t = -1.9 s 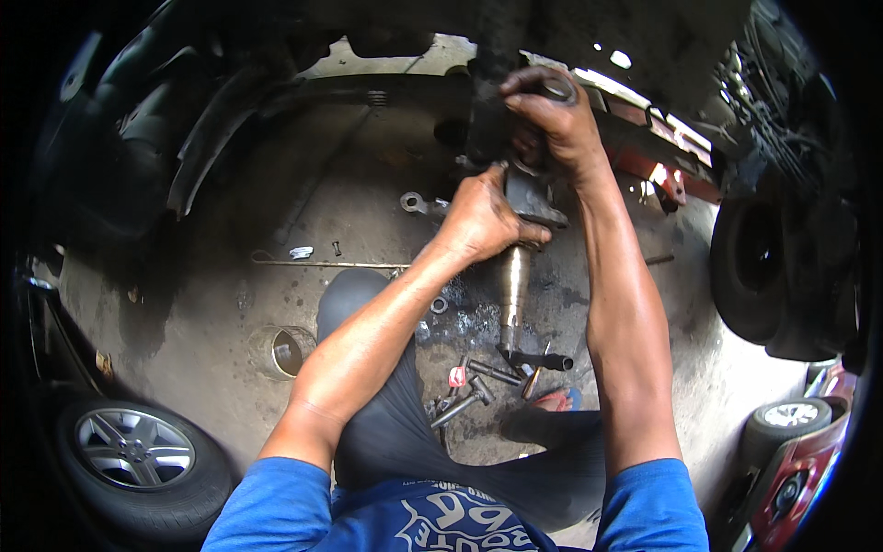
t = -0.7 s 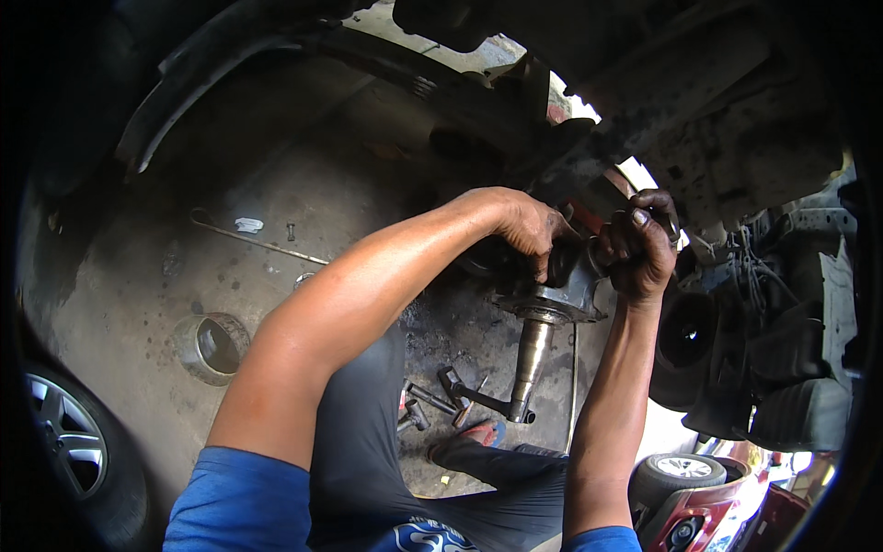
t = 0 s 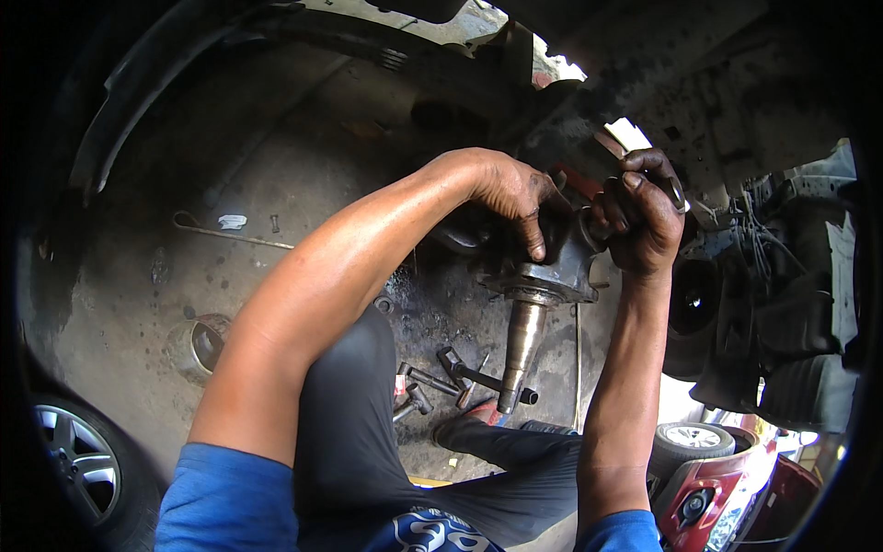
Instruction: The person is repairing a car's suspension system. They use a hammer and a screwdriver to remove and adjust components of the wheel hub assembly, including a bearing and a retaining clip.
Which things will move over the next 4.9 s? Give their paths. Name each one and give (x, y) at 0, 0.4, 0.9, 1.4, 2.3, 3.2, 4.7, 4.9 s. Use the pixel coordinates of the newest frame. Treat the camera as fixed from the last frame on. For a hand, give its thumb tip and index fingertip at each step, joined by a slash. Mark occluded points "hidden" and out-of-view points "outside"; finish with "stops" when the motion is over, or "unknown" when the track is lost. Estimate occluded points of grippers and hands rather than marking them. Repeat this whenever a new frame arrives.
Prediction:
steering knuckle with spindle: (541, 283) (542, 282) (541, 284) (535, 282) (465, 241) (445, 167) (496, 279) (499, 281)
stepped steel drift punch: hidden hidden hidden hidden hidden (482, 477) (581, 288) (536, 266)
left hand: (534, 260)/(558, 228) (534, 252)/(560, 225) (545, 254)/(557, 221) (534, 243)/(540, 200) (484, 177)/(460, 154) (529, 132)/(489, 104) (542, 192)/(492, 184) (542, 195)/(502, 174)
right hand: (632, 177)/(624, 161) (632, 181)/(624, 167) (688, 164)/(645, 128) (668, 157)/(627, 126) (484, 481)/(478, 477) (495, 478)/(495, 490) (612, 301)/(606, 291) (571, 272)/(562, 267)

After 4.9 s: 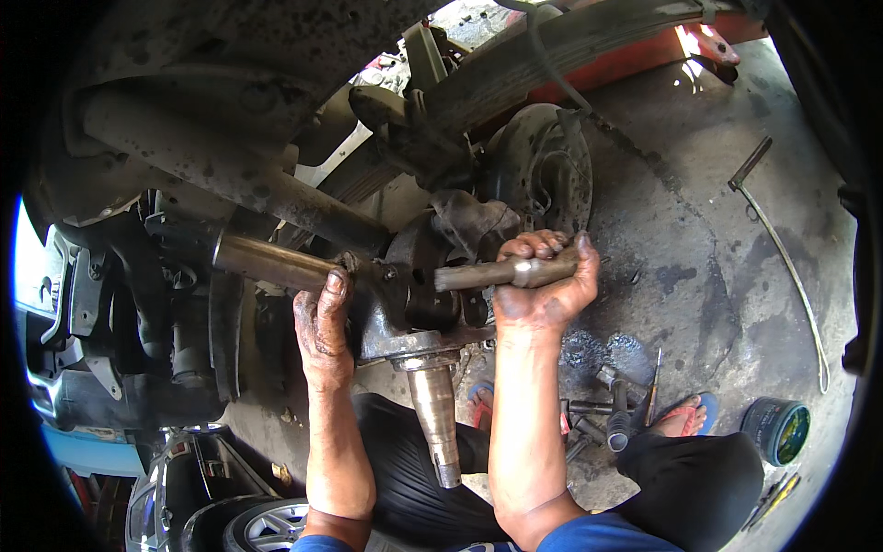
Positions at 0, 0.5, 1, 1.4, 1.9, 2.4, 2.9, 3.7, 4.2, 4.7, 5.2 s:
stepped steel drift punch: (513, 273) (529, 254) (486, 280) (519, 282) (512, 282) (531, 284) (429, 289) (468, 287) (447, 285) (438, 293) (373, 292)
left hand: (333, 277)/(344, 266) (315, 275)/(338, 276) (313, 269)/(329, 265) (328, 274)/(332, 260) (330, 266)/(351, 265) (356, 266)/(364, 279) (375, 265)/(379, 268) (370, 260)/(376, 268) (359, 260)/(369, 264) (358, 262)/(370, 266) (374, 258)/(381, 268)
right hand: (592, 229)/(569, 237) (611, 221)/(586, 218) (557, 235)/(551, 244) (597, 246)/(586, 252) (596, 240)/(584, 246) (628, 229)/(613, 238) (503, 170)/(495, 153) (576, 233)/(570, 212) (549, 176)/(543, 159) (524, 184)/(514, 172) (361, 147)/(379, 157)

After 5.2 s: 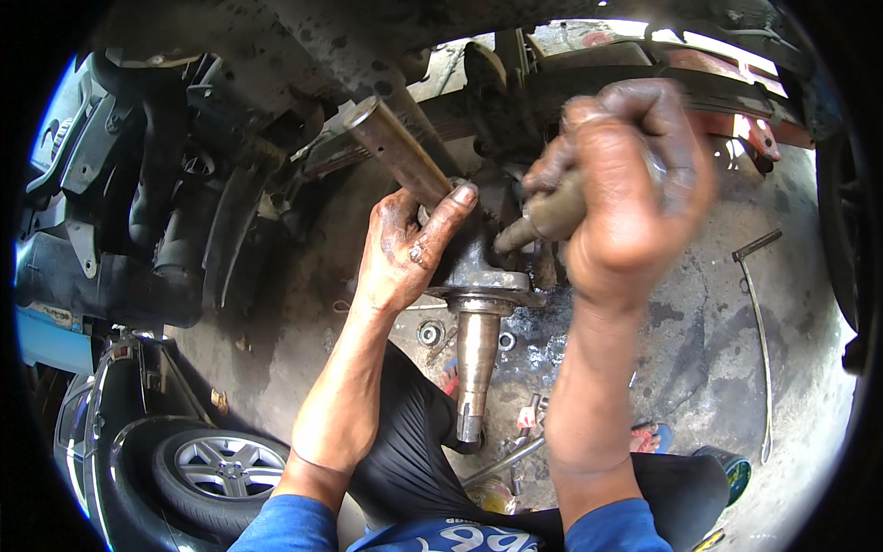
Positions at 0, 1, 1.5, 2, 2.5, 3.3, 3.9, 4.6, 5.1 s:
stepped steel drift punch: (549, 217) (592, 226) hidden hidden hidden hidden hidden hidden hidden
dark gray rag: hidden hidden hidden hidden (602, 534) (600, 533) (758, 424) (653, 345) (617, 385)
left hand: (469, 197)/(452, 211) (456, 188)/(442, 208) (481, 230)/(440, 181) (388, 17)/(426, 60) (363, 36)/(368, 26) (417, 132)/(408, 121) (675, 508)/(707, 451) (653, 366)/(639, 329) (698, 367)/(727, 279)
right hand: (612, 107)/(607, 119) (675, 148)/(652, 151) (767, 395)/(780, 396) (598, 515)/(602, 521) (575, 519)/(577, 525) (600, 528)/(607, 535) (769, 493)/(778, 448) (677, 388)/(689, 370) (744, 360)/(754, 343)

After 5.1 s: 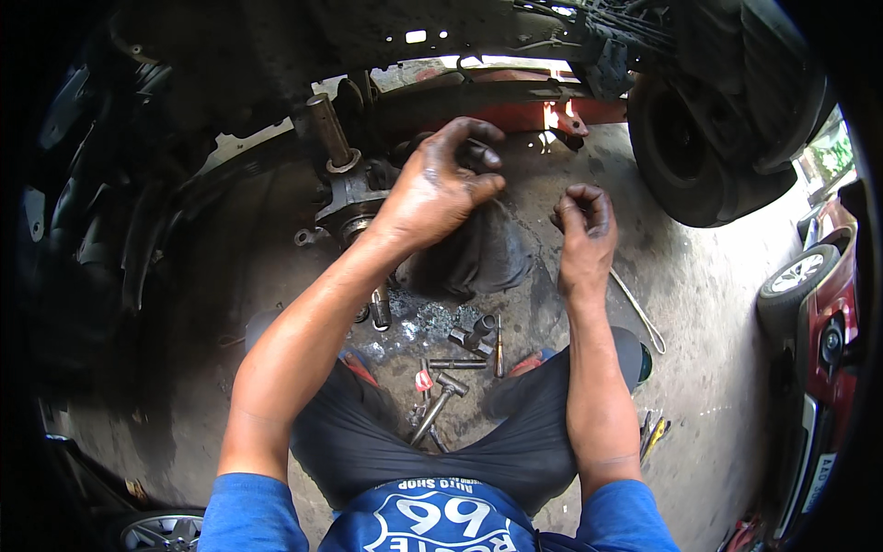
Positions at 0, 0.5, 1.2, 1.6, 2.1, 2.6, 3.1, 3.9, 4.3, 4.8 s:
dark gray rag: (472, 248) (510, 309) (516, 258) (471, 315) (541, 255) (492, 240) (510, 225) (511, 239) (248, 153) (340, 158)
left hand: (503, 187)/(499, 145) (536, 229)/(571, 168) (510, 253)/(531, 237) (446, 213)/(507, 241) (475, 272)/(532, 271) (490, 241)/(520, 232) (516, 203)/(522, 220) (525, 176)/(526, 186) (275, 157)/(262, 128) (330, 120)/(314, 82)
right hand: (549, 205)/(552, 197) (460, 244)/(461, 215) (542, 210)/(527, 212) (475, 268)/(483, 259) (552, 194)/(537, 234) (496, 266)/(515, 200) (514, 266)/(514, 235) (566, 217)/(519, 184) (611, 206)/(563, 178) (570, 227)/(527, 193)

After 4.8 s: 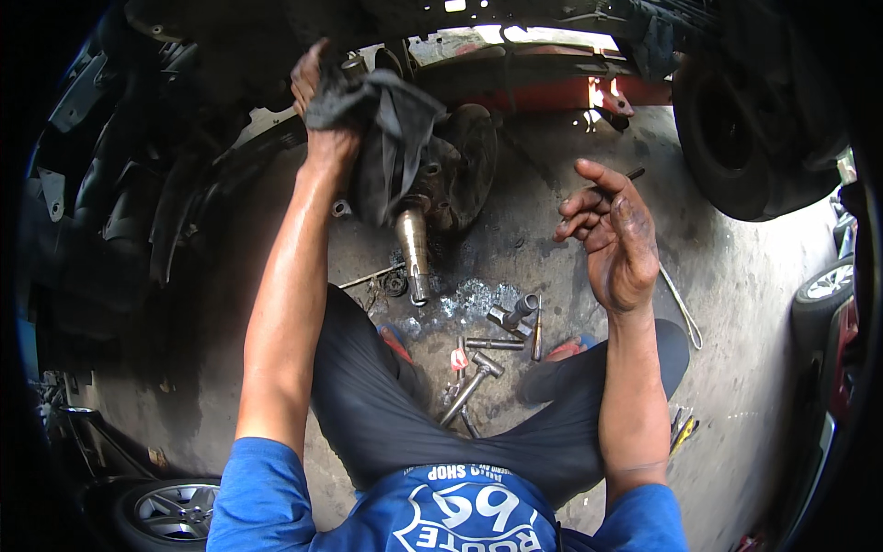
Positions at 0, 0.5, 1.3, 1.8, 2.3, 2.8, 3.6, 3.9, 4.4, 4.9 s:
steering knuckle with spindle: (411, 196) (411, 196) (411, 196) (411, 196) (411, 196) (407, 180) (388, 184) (391, 185) (390, 183) (399, 184)
dark gray rag: (379, 127) (330, 107) (308, 148) (403, 204) hidden hidden hidden hidden hidden hidden
all-steel hammer: (469, 386) (469, 386) (469, 386) (479, 389) (478, 361) (446, 151) (356, 42) outside (358, 35) (428, 56)
left hand: (368, 87)/(349, 49) (266, 113)/(271, 111) (289, 154)/(294, 147) (360, 231)/(365, 226) (377, 170)/(382, 158) (406, 156)/(410, 143) (399, 126)/(415, 109) (399, 120)/(415, 107) (396, 120)/(414, 107) (382, 96)/(422, 109)
right hand: (627, 204)/(581, 166) (594, 207)/(574, 166) (482, 372)/(489, 371) (485, 376)/(484, 379) (495, 329)/(497, 335) (502, 107)/(513, 109) (365, 20)/(408, 36) outside (355, 26)/(411, 20) outside/(455, 45)

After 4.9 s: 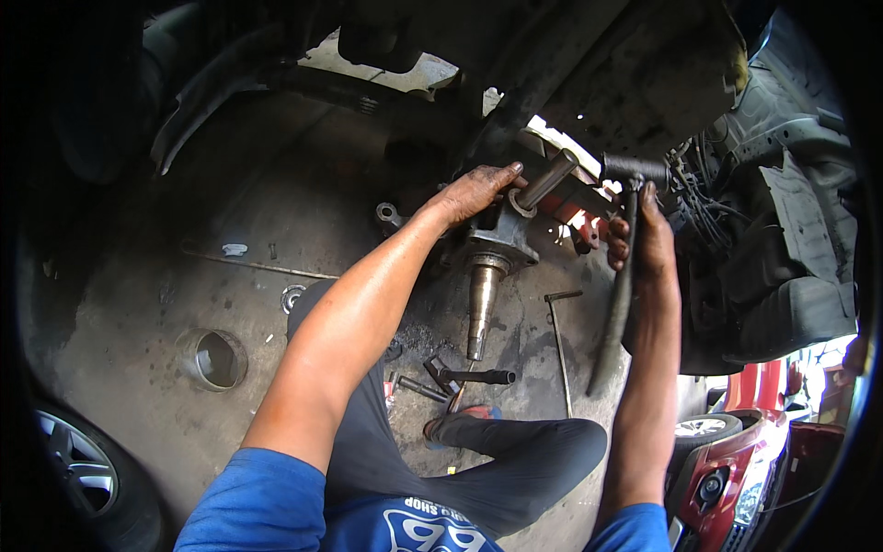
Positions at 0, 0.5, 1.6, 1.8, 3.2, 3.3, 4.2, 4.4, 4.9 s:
steel kingpin: (548, 181) (548, 181) (543, 165) (532, 159) (517, 165) (515, 164) (540, 183) (520, 169) (530, 177)
steering knuckle with spindle: (495, 251) (494, 249) (524, 255) (537, 263) (516, 262) (513, 263) (539, 275) (519, 267) (533, 269)
all-steel hammer: (631, 221) (659, 190) (632, 307) (620, 323) (594, 340) (592, 339) (591, 341) (587, 338) (583, 342)
left hand: (519, 165)/(522, 190) (526, 163)/(523, 199) (558, 170)/(541, 173) (548, 158)/(527, 167) (559, 116)/(536, 130) (562, 100)/(542, 120) (582, 126)/(556, 145) (560, 113)/(537, 132) (567, 120)/(540, 139)
right hand: (649, 177)/(614, 196) (676, 157)/(645, 174) (621, 307)/(629, 302) (607, 325)/(617, 315) (594, 355)/(602, 342) (592, 356)/(599, 342) (589, 356)/(595, 342) (586, 355)/(590, 342) (582, 357)/(587, 345)

